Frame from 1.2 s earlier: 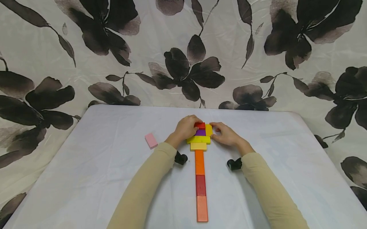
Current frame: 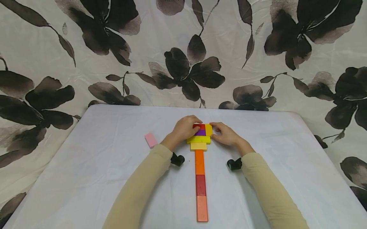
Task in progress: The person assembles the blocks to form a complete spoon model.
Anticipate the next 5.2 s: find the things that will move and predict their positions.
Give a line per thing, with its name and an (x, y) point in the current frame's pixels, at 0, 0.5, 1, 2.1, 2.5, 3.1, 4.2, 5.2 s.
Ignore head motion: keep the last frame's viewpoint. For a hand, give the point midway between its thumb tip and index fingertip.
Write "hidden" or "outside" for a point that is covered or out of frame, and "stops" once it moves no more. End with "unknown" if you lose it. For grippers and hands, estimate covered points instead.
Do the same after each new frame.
pink rectangular block: (151, 141) (151, 141) hidden (151, 140) (151, 141) (152, 141) (162, 134) (185, 119)
left hand: (195, 126) (185, 127) (167, 129) (148, 138) (147, 139) (145, 140) (154, 133) (177, 119)

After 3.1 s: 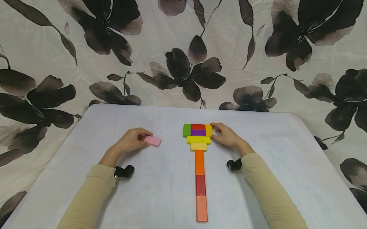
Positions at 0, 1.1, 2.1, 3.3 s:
pink rectangular block: (153, 141) (162, 134) (185, 119) (197, 120)
left hand: (146, 139) (154, 133) (177, 119) (190, 119)

